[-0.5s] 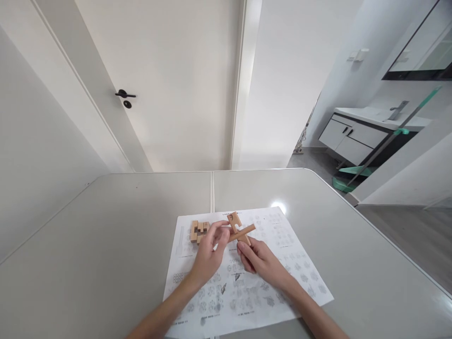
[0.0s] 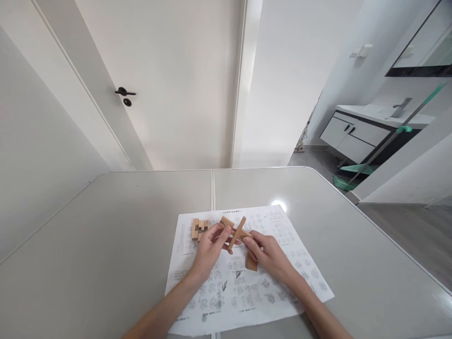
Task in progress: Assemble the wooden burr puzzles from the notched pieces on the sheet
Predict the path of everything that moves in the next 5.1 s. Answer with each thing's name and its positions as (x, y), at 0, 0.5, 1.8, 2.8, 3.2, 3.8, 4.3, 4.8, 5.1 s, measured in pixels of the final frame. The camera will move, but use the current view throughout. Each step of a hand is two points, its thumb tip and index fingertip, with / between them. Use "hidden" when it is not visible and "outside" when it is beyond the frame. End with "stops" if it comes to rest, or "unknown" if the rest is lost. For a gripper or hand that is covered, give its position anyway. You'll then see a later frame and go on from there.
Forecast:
dark slotted wooden puzzle piece: (234, 229) (236, 232) (236, 244) (238, 246) (240, 243) (242, 246) (244, 255) stops
dark notched wooden stick: (237, 234) (238, 234) (240, 247) (245, 249) (249, 250) (248, 252) (247, 260) (250, 252) (252, 249)
dark C-shaped wooden puzzle piece: (251, 261) (251, 254) (266, 236) (253, 254) (243, 256) (241, 258) (235, 263) (238, 255) (236, 253)
left hand: (231, 227)/(234, 234) (232, 229)/(233, 236) (233, 233)/(239, 240) (239, 235)/(239, 246) (238, 237)/(242, 245) (237, 238)/(243, 231) (238, 240)/(246, 239) (254, 262)/(250, 232) (253, 264)/(249, 235)
right hand: (245, 237)/(251, 253) (251, 269)/(249, 234) (269, 240)/(262, 239) (258, 252)/(248, 249) (256, 252)/(247, 250) (255, 252)/(251, 252) (248, 255)/(244, 255) (253, 251)/(249, 249) (256, 250)/(252, 250)

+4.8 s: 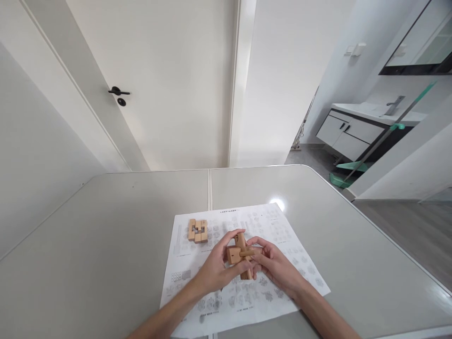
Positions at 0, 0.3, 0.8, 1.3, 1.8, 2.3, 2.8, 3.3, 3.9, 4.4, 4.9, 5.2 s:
dark slotted wooden puzzle piece: (244, 253) (244, 254) (259, 222) (277, 214) stops
light notched wooden block: (204, 231) (204, 231) (204, 231) (204, 231) (204, 229) (223, 236) (234, 239) (238, 238) (242, 233) (236, 241) (235, 243) (231, 239)
light notched wooden block: (198, 232) (198, 232) (198, 232) (198, 232) (198, 231) (216, 239) (225, 242) (228, 244) (229, 237) (230, 238) (233, 244) (234, 247)
light notched wooden block: (191, 229) (191, 229) (191, 229) (191, 229) (193, 227) (210, 239) (218, 243) (221, 242) (225, 237) hidden hidden hidden
left hand: (251, 262)/(246, 231) (250, 264)/(245, 235) (241, 245)/(239, 224) (242, 248)/(248, 248) (189, 208)/(198, 211) (205, 217)/(224, 222) (222, 266)/(225, 226) (229, 263)/(229, 234) (236, 251)/(230, 225) (235, 250)/(229, 232) (239, 253)/(230, 240) (243, 256)/(228, 236)
right hand: (249, 251)/(246, 249) (252, 249)/(249, 250) (267, 228)/(267, 232) (279, 221)/(280, 218) (262, 232)/(261, 227) (253, 241)/(251, 241) (242, 260)/(237, 235) (239, 251)/(235, 228) (240, 247)/(242, 222) (229, 255)/(241, 237) (225, 259)/(240, 239) (243, 234)/(239, 236)

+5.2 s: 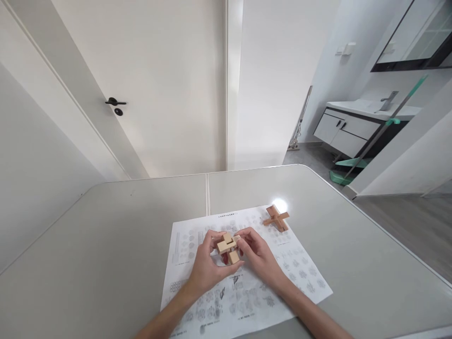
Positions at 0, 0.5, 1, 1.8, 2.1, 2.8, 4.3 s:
light notched wooden block: (227, 245) (227, 245) (229, 246) (236, 228) (236, 227) (225, 247) (226, 247)
light notched wooden block: (232, 253) (228, 252) (223, 238) (228, 251) (227, 251) (225, 253) (228, 256)
left hand: (241, 262)/(225, 242) (239, 261)/(225, 242) (235, 255)/(222, 236) (227, 254)/(222, 227) (231, 269)/(231, 241) (236, 265)/(230, 235) (239, 269)/(232, 240)
right hand: (239, 239)/(237, 242) (238, 244)/(235, 244) (241, 239)/(236, 244) (248, 228)/(244, 234) (248, 228)/(245, 234) (235, 247)/(233, 244) (236, 247)/(234, 245)

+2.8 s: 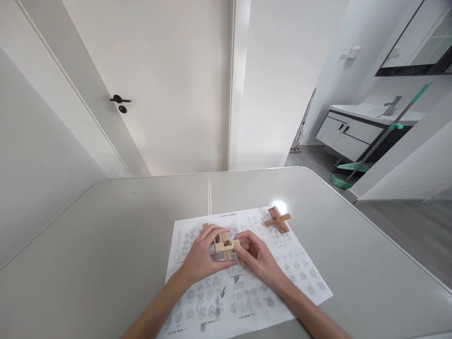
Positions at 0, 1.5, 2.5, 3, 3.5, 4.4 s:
light notched wooden block: (227, 246) (228, 246) (229, 247) (230, 247) (228, 243) (195, 217)
light notched wooden block: (227, 251) (230, 254) (231, 255) (231, 256) (230, 251) (198, 222)
left hand: (237, 264)/(232, 234) (241, 268)/(234, 239) (242, 268)/(233, 239) (242, 267)/(234, 239) (241, 265)/(231, 232) (207, 224)/(194, 208)
right hand: (237, 246)/(235, 243) (238, 246)/(236, 244) (238, 247)/(236, 245) (240, 247)/(237, 246) (238, 244)/(235, 241) (222, 230)/(220, 229)

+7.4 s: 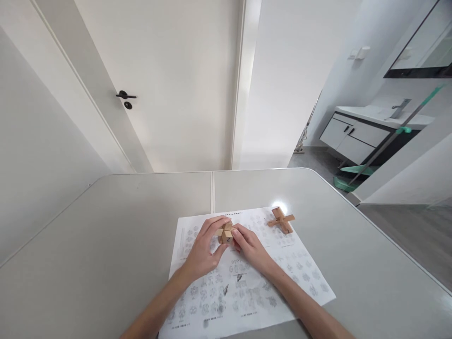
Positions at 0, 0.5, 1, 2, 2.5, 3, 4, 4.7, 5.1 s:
dark slotted wooden puzzle piece: (282, 220) (282, 220) (282, 220) (282, 220) (283, 216) (285, 215) (227, 234) stops
light notched wooden block: (226, 233) (252, 209) (262, 209) stops
left hand: (228, 241)/(231, 221) (225, 232)/(221, 217) (225, 232)/(224, 220) (223, 225)/(222, 230) (206, 213)/(204, 217) (204, 212)/(203, 217) (233, 251)/(230, 221) (234, 247)/(227, 220) (230, 242)/(229, 224)
right hand: (233, 229)/(234, 245) (253, 210)/(251, 216) (262, 207)/(258, 213) (248, 212)/(246, 220) (281, 215)/(271, 224) (286, 216)/(283, 222) (225, 247)/(237, 269) stops

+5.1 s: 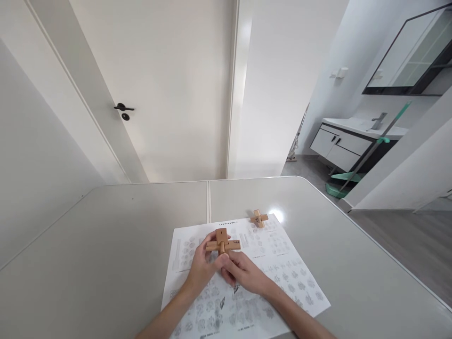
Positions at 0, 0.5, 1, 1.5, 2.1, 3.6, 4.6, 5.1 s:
dark slotted wooden puzzle piece: (223, 245) (224, 244) (226, 246) (227, 246) (235, 238) (236, 241) stops
left hand: (227, 253)/(226, 234) (234, 258)/(223, 227) (232, 261)/(225, 228) (234, 262)/(225, 228) (227, 248)/(228, 257) (227, 252)/(225, 265) (228, 251)/(224, 264) (226, 250)/(223, 261)
right hand: (222, 257)/(233, 284) (239, 238)/(234, 240) (236, 240)/(232, 243) (237, 241)/(235, 243) (242, 240)/(242, 243) (240, 252)/(232, 228) (241, 253)/(235, 227) (241, 257)/(234, 227)

